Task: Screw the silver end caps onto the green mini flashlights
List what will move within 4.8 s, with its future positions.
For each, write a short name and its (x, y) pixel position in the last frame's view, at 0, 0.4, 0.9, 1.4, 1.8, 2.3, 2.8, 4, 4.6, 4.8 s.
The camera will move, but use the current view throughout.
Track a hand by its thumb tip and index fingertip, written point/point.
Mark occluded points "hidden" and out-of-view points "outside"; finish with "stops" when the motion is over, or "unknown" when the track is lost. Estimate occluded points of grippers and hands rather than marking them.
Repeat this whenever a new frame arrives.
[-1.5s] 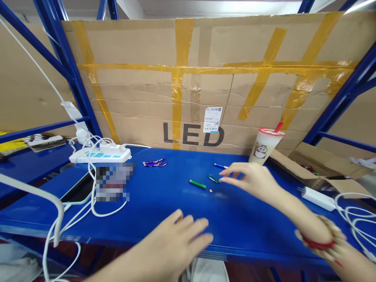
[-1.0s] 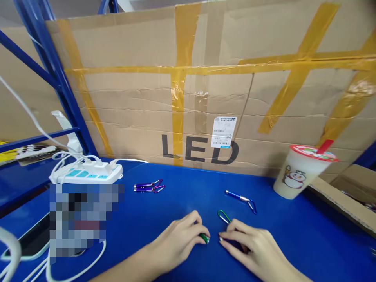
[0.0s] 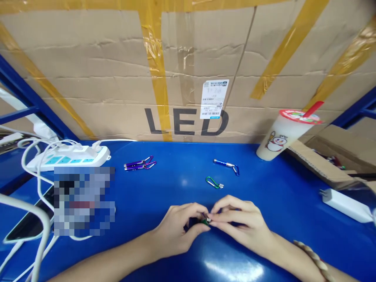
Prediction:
green mini flashlight: (203, 221) (196, 213) (195, 204) (194, 201) (196, 211) (193, 203) (191, 196) (193, 208) (194, 204) (195, 208)
silver end cap: (221, 186) (219, 186) (216, 186) (198, 203) (205, 212) (201, 204) (197, 199) (200, 210) (197, 207) (199, 211)
left hand: (206, 225)/(208, 220) (199, 216)/(200, 214) (192, 213)/(195, 210) (192, 209)/(196, 208) (196, 217)/(201, 220) (193, 207)/(203, 205) (191, 201)/(199, 202) (192, 212)/(200, 210) (190, 205)/(197, 209) (191, 209)/(197, 214)
right hand: (213, 226)/(208, 223) (221, 186)/(219, 181) (213, 183)/(210, 184) (198, 205)/(196, 206) (201, 222)/(204, 213) (195, 212)/(207, 210) (203, 201)/(196, 202) (194, 211)/(205, 216) (203, 208)/(197, 206) (202, 209)/(197, 211)

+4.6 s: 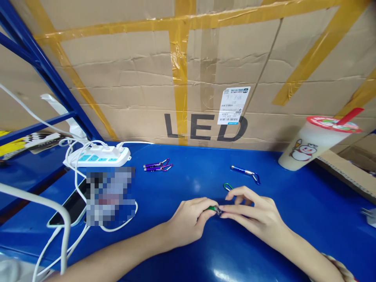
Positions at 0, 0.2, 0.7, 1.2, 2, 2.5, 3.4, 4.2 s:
green mini flashlight: (212, 208) (213, 213) (214, 219) (211, 218) (209, 212) (210, 204) (213, 214) (213, 220)
silver end cap: (219, 211) (220, 215) (222, 221) (222, 218) (219, 212) (217, 206) (220, 217) (219, 221)
left hand: (213, 208)/(220, 213) (214, 213)/(220, 218) (214, 220)/(219, 224) (217, 220)/(219, 219) (215, 212)/(221, 213) (210, 203)/(217, 209) (213, 214)/(219, 220) (215, 219)/(215, 221)
right hand: (229, 212)/(221, 210) (226, 213)/(221, 215) (221, 217)/(222, 223) (218, 215)/(225, 222) (218, 212)/(225, 215) (229, 210)/(221, 207) (223, 218)/(220, 218) (214, 219)/(227, 227)

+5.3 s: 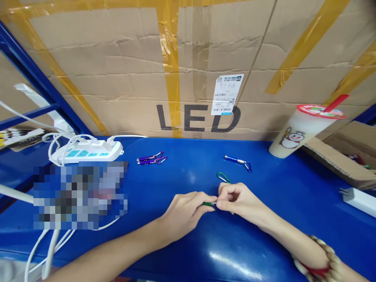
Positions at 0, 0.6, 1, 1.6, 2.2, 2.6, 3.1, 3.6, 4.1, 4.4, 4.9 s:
silver end cap: (214, 204) (217, 210) (214, 204) (218, 209) (216, 211) (216, 207) (217, 206) (217, 209) (216, 201) (213, 198) (216, 210)
left hand: (211, 206)/(215, 204) (212, 213)/(216, 212) (209, 203)/(214, 206) (212, 208)/(216, 213) (211, 208)/(215, 207) (214, 208)/(216, 202) (211, 205)/(213, 209) (213, 208)/(217, 207) (209, 200)/(215, 201) (208, 199)/(214, 204) (211, 209)/(212, 213)
right hand: (214, 205)/(222, 209) (213, 213)/(224, 212) (211, 204)/(219, 203) (220, 206)/(218, 209) (211, 210)/(225, 216) (210, 205)/(227, 214) (213, 207)/(218, 207) (213, 209)/(221, 212) (220, 203)/(217, 199) (224, 196)/(217, 198) (221, 205)/(218, 210)

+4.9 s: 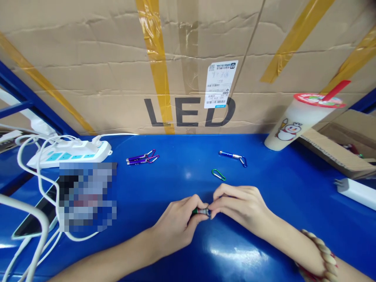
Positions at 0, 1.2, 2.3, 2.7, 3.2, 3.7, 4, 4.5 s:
green mini flashlight: (200, 211) (200, 209) (200, 207) (197, 195) (194, 194) (197, 194) (199, 197) (199, 199)
silver end cap: (209, 213) (212, 211) (207, 209) (203, 195) (203, 195) (206, 196) (206, 198) (207, 201)
left hand: (204, 212)/(205, 216) (206, 213)/(211, 206) (202, 208)/(208, 208) (200, 195)/(206, 193) (199, 194)/(204, 193) (199, 197)/(206, 196) (197, 199)/(205, 199) (199, 200)/(206, 202)
right hand: (214, 208)/(211, 213) (208, 213)/(212, 208) (206, 217)/(215, 214) (206, 196)/(210, 198) (210, 195)/(208, 185) (208, 198)/(206, 193) (208, 199)/(206, 194) (208, 202)/(206, 199)

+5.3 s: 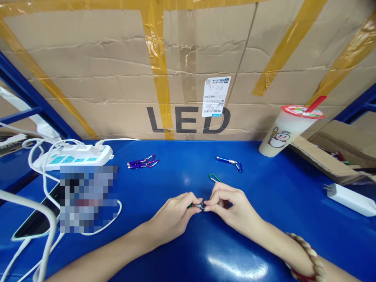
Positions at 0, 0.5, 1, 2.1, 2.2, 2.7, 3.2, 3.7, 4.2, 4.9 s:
green mini flashlight: (195, 205) (198, 210) (197, 208) (201, 211) (200, 210) (193, 199) (193, 201) (195, 204) (198, 207) (204, 212)
silver end cap: (203, 206) (204, 211) (204, 208) (207, 213) (206, 210) (201, 197) (202, 200) (205, 205) (207, 207) (208, 212)
left hand: (196, 206)/(200, 210) (198, 210)/(200, 214) (199, 209)/(202, 211) (202, 212)/(206, 212) (201, 210)/(205, 209) (197, 200)/(201, 201) (197, 200)/(199, 204) (198, 207)/(205, 204) (199, 208)/(204, 206) (201, 212)/(207, 213)
right hand: (203, 204)/(208, 209) (203, 209)/(213, 215) (203, 207)/(211, 211) (205, 222)/(214, 217) (204, 219)/(213, 215) (203, 200)/(200, 194) (205, 201)/(201, 199) (208, 202)/(207, 208) (212, 204)/(210, 211) (212, 209)/(212, 215)

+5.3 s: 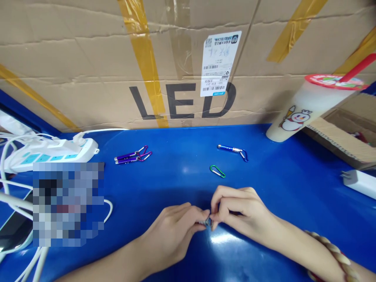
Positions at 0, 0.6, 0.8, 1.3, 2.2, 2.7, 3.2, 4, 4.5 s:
green mini flashlight: (203, 222) (202, 220) (200, 220) (199, 217) (194, 211) (199, 213) (199, 216) (195, 219) (201, 220)
silver end cap: (209, 222) (211, 221) (209, 221) (208, 218) (203, 209) (205, 216) (206, 218) (204, 217) (209, 220)
left hand: (202, 222)/(206, 225) (203, 223)/(208, 224) (202, 224)/(207, 225) (202, 220)/(210, 214) (195, 214)/(204, 218) (193, 216)/(205, 216) (200, 222)/(203, 219) (200, 220)/(199, 217) (202, 223)/(204, 219)
right hand: (213, 215)/(215, 225) (211, 216)/(212, 220) (208, 220)/(218, 227) (205, 219)/(223, 224) (204, 213)/(203, 207) (205, 219)/(210, 222) (208, 217)/(208, 224) (200, 215)/(216, 226) (204, 226)/(220, 226)

